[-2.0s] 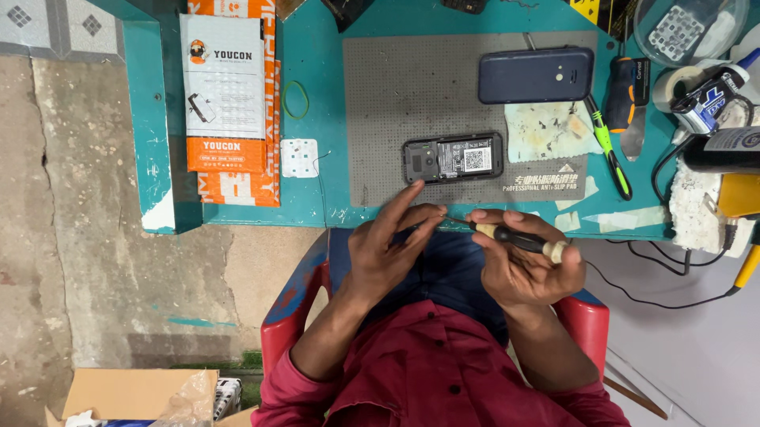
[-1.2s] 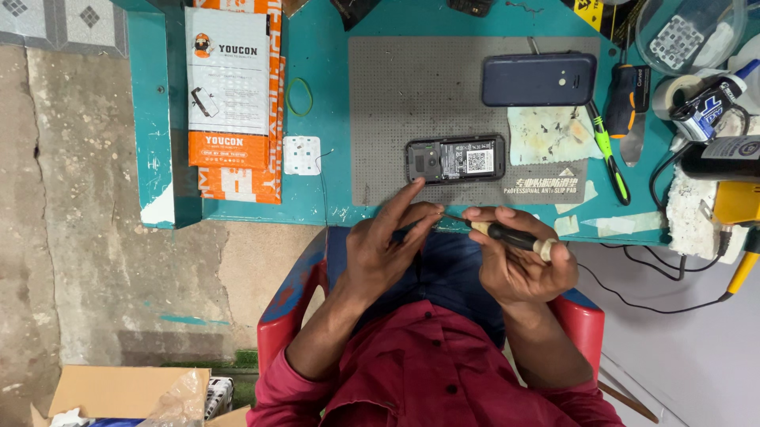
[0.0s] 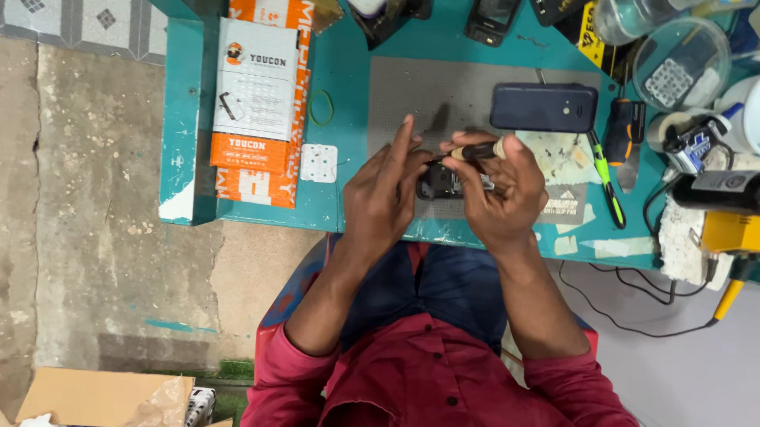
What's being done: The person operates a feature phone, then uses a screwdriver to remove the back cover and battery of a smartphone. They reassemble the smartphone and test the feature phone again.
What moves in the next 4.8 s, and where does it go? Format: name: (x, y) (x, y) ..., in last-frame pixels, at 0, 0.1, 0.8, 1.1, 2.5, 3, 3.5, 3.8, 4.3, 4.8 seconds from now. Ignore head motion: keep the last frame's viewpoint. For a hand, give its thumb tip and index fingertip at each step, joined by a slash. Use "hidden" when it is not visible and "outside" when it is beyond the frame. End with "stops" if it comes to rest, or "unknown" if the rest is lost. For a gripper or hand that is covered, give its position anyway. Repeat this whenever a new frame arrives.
black and cream precision screwdriver: (470, 152) (465, 145) (451, 152) (449, 151) (435, 149) (448, 143) (439, 147) (439, 150) stops
left hand: (417, 166)/(405, 116) (392, 169)/(398, 110) (399, 163)/(388, 115) (398, 166)/(387, 116) (430, 201)/(379, 125) (400, 115)/(406, 91) (407, 119)/(424, 100) (399, 112)/(411, 95) (367, 179)/(373, 192) (380, 186)/(389, 189)
right hand: (455, 164)/(506, 138) (450, 156)/(500, 127) (441, 160)/(472, 136) (440, 160)/(466, 135) (424, 166)/(436, 136) (421, 161)/(454, 125) (423, 166)/(442, 130) (422, 167)/(442, 134) (431, 174)/(440, 145) (436, 162)/(445, 138)

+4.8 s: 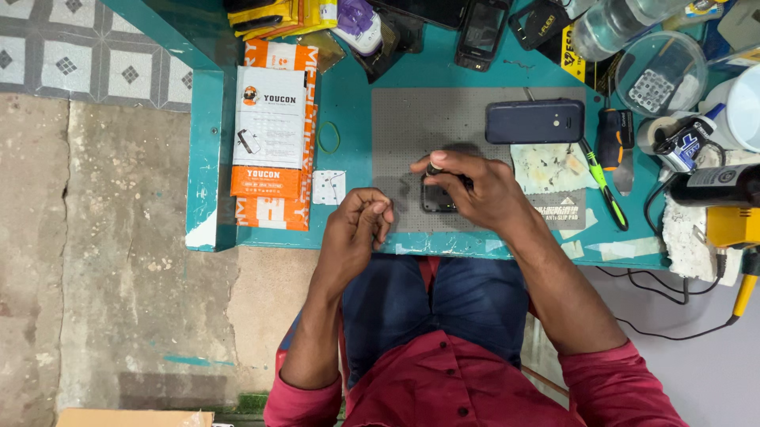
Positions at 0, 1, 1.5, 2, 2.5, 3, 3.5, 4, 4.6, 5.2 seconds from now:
black and cream precision screwdriver: (433, 168) (437, 173) (432, 172) (445, 159) (490, 214) (490, 222) (477, 222) (488, 223) (489, 235) (486, 235)
left hand: (381, 202)/(389, 205) (410, 207)/(410, 199) (434, 228)/(422, 229) (434, 228)/(422, 234) (422, 229)/(420, 220) (424, 231)/(421, 223) (425, 233)/(423, 227) (429, 232)/(426, 227) stops
right hand: (431, 176)/(436, 152) (437, 175)/(443, 156) (428, 180)/(438, 156) (443, 170)/(453, 132) (463, 222)/(544, 196) (460, 226)/(541, 210) (451, 235)/(521, 205) (457, 229)/(536, 210) (460, 240)/(535, 230) (457, 244)/(532, 236)

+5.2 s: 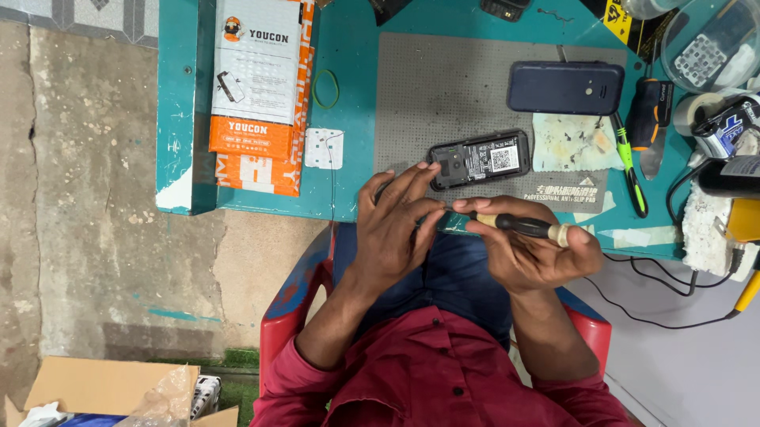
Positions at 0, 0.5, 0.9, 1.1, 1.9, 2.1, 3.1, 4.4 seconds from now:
black and cream precision screwdriver: (508, 222) (501, 218) (496, 207) (491, 193) (476, 187) (471, 187) (459, 178) (458, 175)
left hand: (443, 210)/(437, 203) (439, 208)/(436, 203) (436, 213)/(439, 196) (432, 222)/(441, 182) (414, 210)/(438, 178) (414, 212)/(438, 180) (436, 196)/(415, 132) (440, 186)/(416, 131)
right hand: (471, 226)/(567, 230) (477, 213)/(553, 214) (470, 208)/(546, 203) (471, 192)/(536, 186) (463, 189)/(509, 176) (458, 189)/(496, 172) (431, 189)/(473, 162) (453, 187)/(460, 168)

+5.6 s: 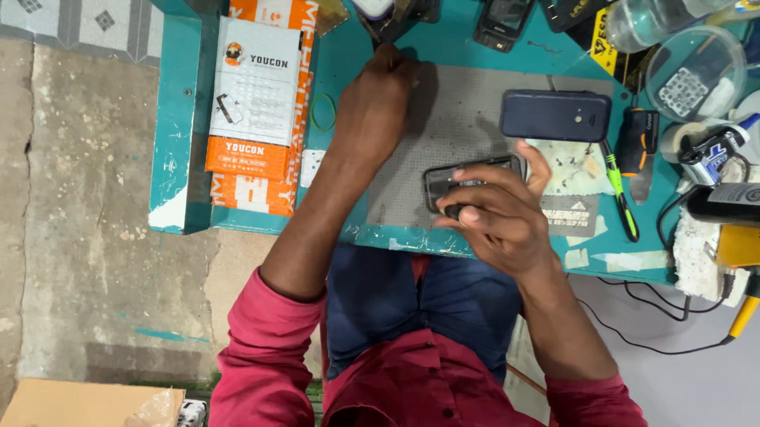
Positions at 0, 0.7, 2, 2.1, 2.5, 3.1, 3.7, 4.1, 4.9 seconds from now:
black and cream precision screwdriver: (455, 211) (457, 225) (457, 214) (451, 217) (464, 211) (567, 248) (604, 242) (590, 247) (539, 285)
black feature phone with open back: (473, 183) (473, 183) (485, 190) (483, 196) (485, 192) stops
left hand: (411, 82)/(416, 70) (399, 109)/(408, 87) (426, 196)/(427, 190) (424, 197)/(424, 193) (429, 203)/(424, 200) (465, 232)/(470, 226) (381, 232)/(381, 223) (373, 237)/(383, 223) (462, 269)/(439, 219)
right hand: (434, 218)/(457, 207) (437, 233)/(454, 218) (453, 216)/(455, 199) (441, 227)/(459, 209) (441, 221)/(473, 203) (526, 240)/(652, 257) (567, 235)/(690, 261) (550, 242)/(665, 256) (625, 290)/(531, 268)

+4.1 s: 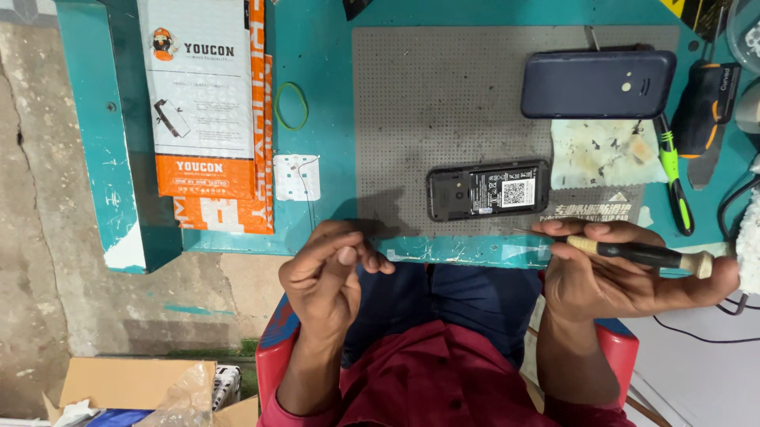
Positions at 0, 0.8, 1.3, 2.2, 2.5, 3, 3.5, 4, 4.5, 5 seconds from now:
black and cream precision screwdriver: (620, 251) (550, 297) (547, 302) (578, 207) (573, 170) (563, 159) (551, 158) (544, 157) (547, 157) (545, 169)
left hand: (346, 251)/(357, 234) (456, 283)/(422, 237) (460, 280)/(435, 245) (454, 206)/(491, 150) (466, 180)/(495, 102) (462, 176)/(487, 97) (450, 181)/(485, 102) (476, 223)/(454, 126) (475, 232)/(455, 129) (473, 231)/(452, 129)
right hand: (569, 239)/(721, 275) (659, 307)/(540, 282) (650, 321)/(527, 285) (543, 202)/(660, 210) (540, 172)/(643, 160) (535, 166)/(632, 144) (518, 169)/(602, 140) (516, 172)/(584, 138) (505, 177)/(583, 139) (502, 181)/(578, 153)

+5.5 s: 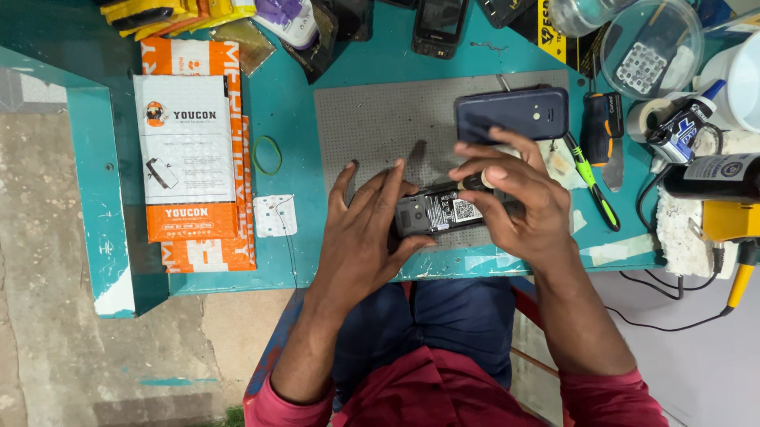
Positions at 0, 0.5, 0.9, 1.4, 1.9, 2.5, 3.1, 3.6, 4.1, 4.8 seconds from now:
black and cream precision screwdriver: (474, 181) (480, 181) (473, 185) (478, 185) (474, 183) (480, 183) (518, 176) (568, 181) (572, 182) (571, 199)
left hand: (434, 247)/(397, 162) (434, 246)/(395, 159) (435, 246)/(395, 159) (436, 247)/(396, 162) (433, 248)/(395, 163) (437, 240)/(402, 164) (435, 243)/(396, 167) (344, 103)/(348, 85) (352, 97)/(348, 81) (405, 229)/(406, 217)
right hand: (451, 199)/(488, 169) (447, 199)/(490, 163) (450, 193)/(484, 170) (444, 203)/(490, 170) (455, 179)/(488, 164) (471, 183)/(505, 176) (492, 186)/(524, 166) (542, 185)/(635, 171) (547, 182)/(644, 178) (546, 200)/(646, 204)

